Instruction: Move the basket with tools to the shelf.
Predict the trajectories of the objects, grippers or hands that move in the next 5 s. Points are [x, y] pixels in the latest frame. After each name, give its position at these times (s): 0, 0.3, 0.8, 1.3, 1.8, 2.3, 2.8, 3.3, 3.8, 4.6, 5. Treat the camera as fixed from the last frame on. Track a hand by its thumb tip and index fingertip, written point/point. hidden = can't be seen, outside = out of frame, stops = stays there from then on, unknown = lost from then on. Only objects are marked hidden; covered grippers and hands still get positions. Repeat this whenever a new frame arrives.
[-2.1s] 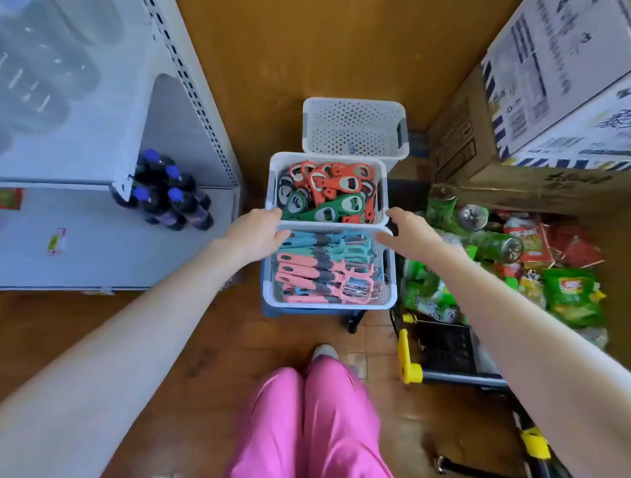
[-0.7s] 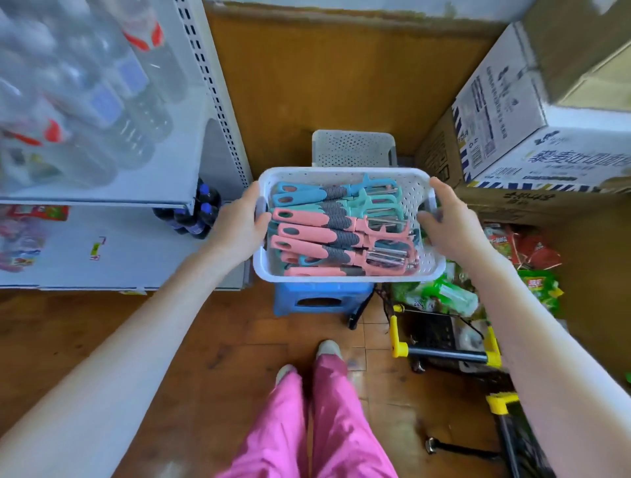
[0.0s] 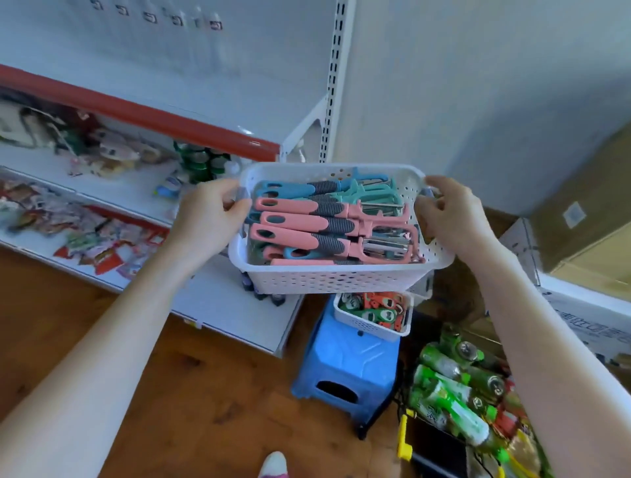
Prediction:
white basket of pink and teal peelers: [337, 229] [183, 207] outside outside outside outside outside outside outside outside outside
left hand: [245, 194]/[250, 194] [54, 180]/[67, 167] outside outside outside outside outside outside outside outside outside
right hand: [419, 193]/[419, 174] [277, 148]/[279, 128] outside outside outside outside outside outside outside outside outside

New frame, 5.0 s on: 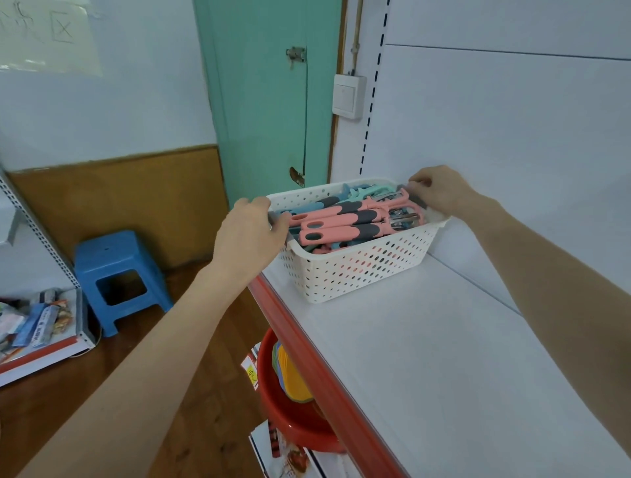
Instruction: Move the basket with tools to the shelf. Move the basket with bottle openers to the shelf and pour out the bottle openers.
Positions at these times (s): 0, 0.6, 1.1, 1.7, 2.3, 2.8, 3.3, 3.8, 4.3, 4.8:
white basket of pink and teal peelers: [355, 238] [340, 224] stops
left hand: [283, 207]/[272, 211] [421, 307]/[404, 283] unknown
right hand: [406, 181]/[409, 186] [540, 312]/[557, 298] unknown

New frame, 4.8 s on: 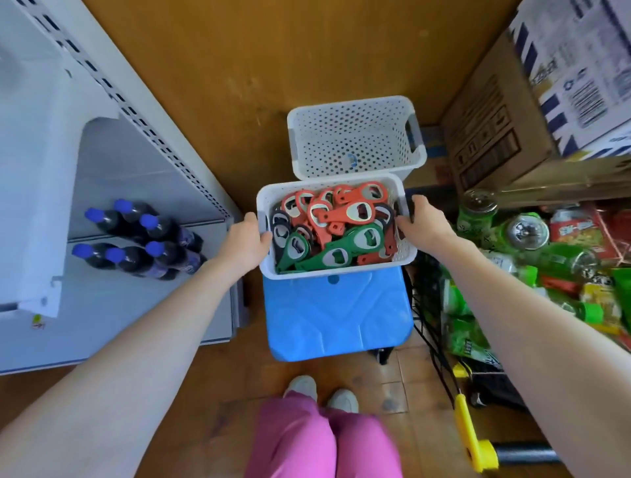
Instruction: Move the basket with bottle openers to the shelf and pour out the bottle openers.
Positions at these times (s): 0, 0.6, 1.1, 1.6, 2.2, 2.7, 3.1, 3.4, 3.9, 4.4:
white perforated bottle opener basket: [334, 226] [334, 230] [355, 159] hidden hidden hidden hidden hidden hidden hidden
pile of colorful bottle openers: [333, 226] [333, 231] [356, 160] hidden hidden hidden hidden hidden hidden hidden
left hand: [267, 228]/[256, 226] [264, 229]/[259, 221] [212, 149]/[216, 138] unknown
right hand: [401, 214]/[411, 203] [402, 218]/[402, 214] [516, 127]/[502, 123] unknown

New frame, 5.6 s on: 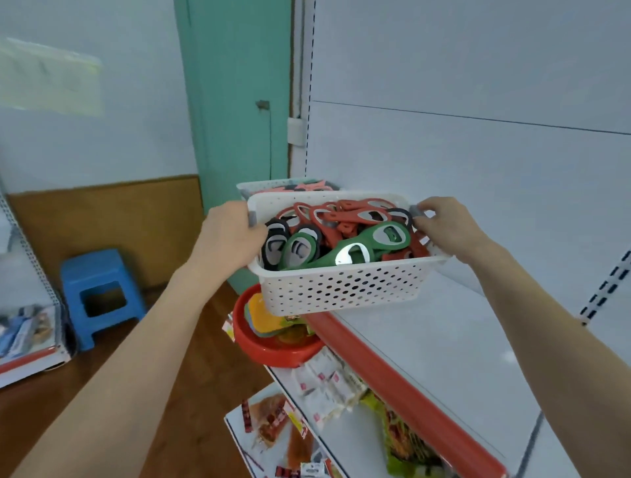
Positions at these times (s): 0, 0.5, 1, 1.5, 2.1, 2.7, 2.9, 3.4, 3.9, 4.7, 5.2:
white perforated bottle opener basket: [343, 252] [351, 232] [349, 241] [345, 236] [333, 235] [334, 228] [340, 225] [377, 239] [377, 244] [417, 240] [449, 250]
pile of colorful bottle openers: [343, 235] [349, 215] [346, 225] [343, 220] [334, 221] [340, 220] [348, 222] [394, 252] [406, 260] [440, 288] [466, 304]
left hand: [250, 222]/[249, 234] [285, 207]/[282, 213] [290, 221]/[287, 225] [296, 214]/[291, 207] [300, 212]/[300, 215] [307, 218]/[304, 200] [315, 218]/[311, 190] [372, 252]/[368, 212] [387, 253]/[348, 202] [424, 274]/[411, 215] [454, 290]/[442, 224]
right hand: [413, 205]/[409, 215] [403, 192]/[401, 199] [385, 207]/[386, 213] [382, 205]/[381, 205] [366, 206]/[388, 216] [378, 217]/[402, 216] [389, 221]/[417, 217] [403, 218]/[432, 214] [437, 242]/[455, 243] [452, 258]/[481, 266] [469, 284]/[516, 274]

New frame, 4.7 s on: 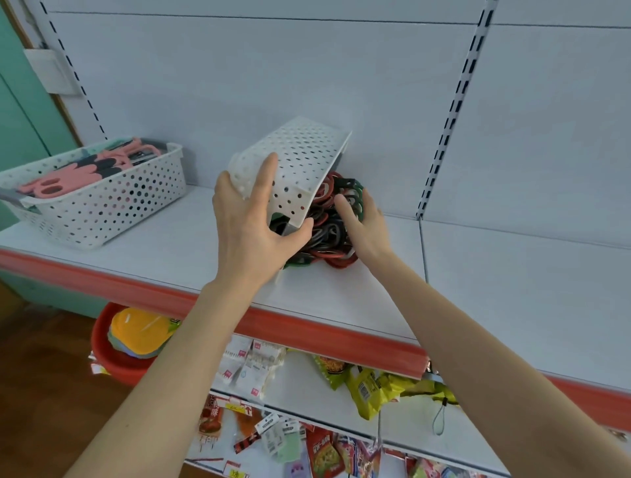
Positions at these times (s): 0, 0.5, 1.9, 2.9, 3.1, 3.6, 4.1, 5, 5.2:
white perforated bottle opener basket: [291, 182] [327, 183] [296, 172] [221, 158] [219, 148] [234, 124] [241, 126] [227, 154] [238, 154]
pile of colorful bottle openers: [327, 223] [351, 228] [337, 242] [323, 242] [324, 242] [318, 244] stops
black bottle opener: hidden hidden hidden [251, 158] [249, 142] [264, 119] [270, 125] [273, 165] [282, 169]
left hand: [311, 217]/[273, 154] [346, 222]/[310, 155] [297, 190]/[261, 121] [217, 163]/[170, 98] [216, 153]/[168, 89] [229, 145]/[189, 66] [225, 153]/[191, 76] [173, 133]/[125, 72] [191, 133]/[146, 73]
right hand: [328, 189]/[350, 186] [350, 209]/[380, 183] [319, 233]/[329, 199] [272, 236]/[282, 206] [273, 238]/[283, 210] [273, 239]/[285, 209] [273, 239]/[285, 209] [304, 170]/[283, 135] [310, 177]/[300, 154]

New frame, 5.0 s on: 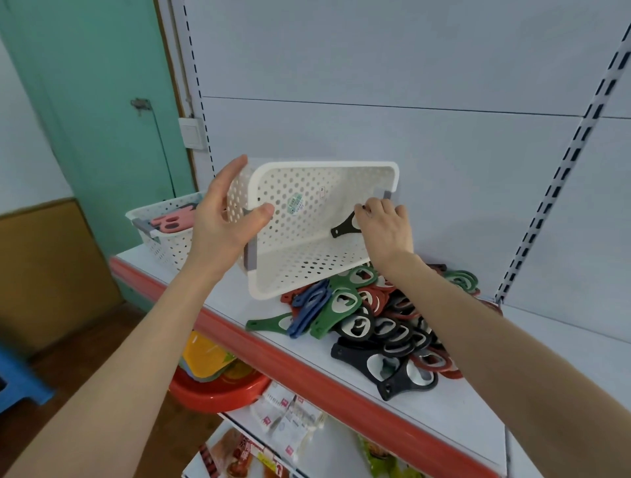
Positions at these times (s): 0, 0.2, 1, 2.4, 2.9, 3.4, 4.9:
white basket of pink and teal peelers: [168, 229] [168, 229] [168, 229] [95, 216] [112, 220] [131, 231] [156, 222]
white perforated bottle opener basket: [311, 222] [320, 222] [309, 199] [80, 169] [81, 181] [144, 212] [184, 215]
left hand: [272, 202]/[247, 154] [286, 204]/[261, 155] [257, 192]/[228, 170] outside outside [74, 208]/[81, 207] [138, 206]/[127, 209]
right hand: [376, 235]/[361, 201] [381, 242]/[374, 219] [351, 240]/[372, 228] [161, 234]/[175, 227] [174, 240]/[204, 233] [209, 259]/[241, 250] [228, 250]/[245, 230]

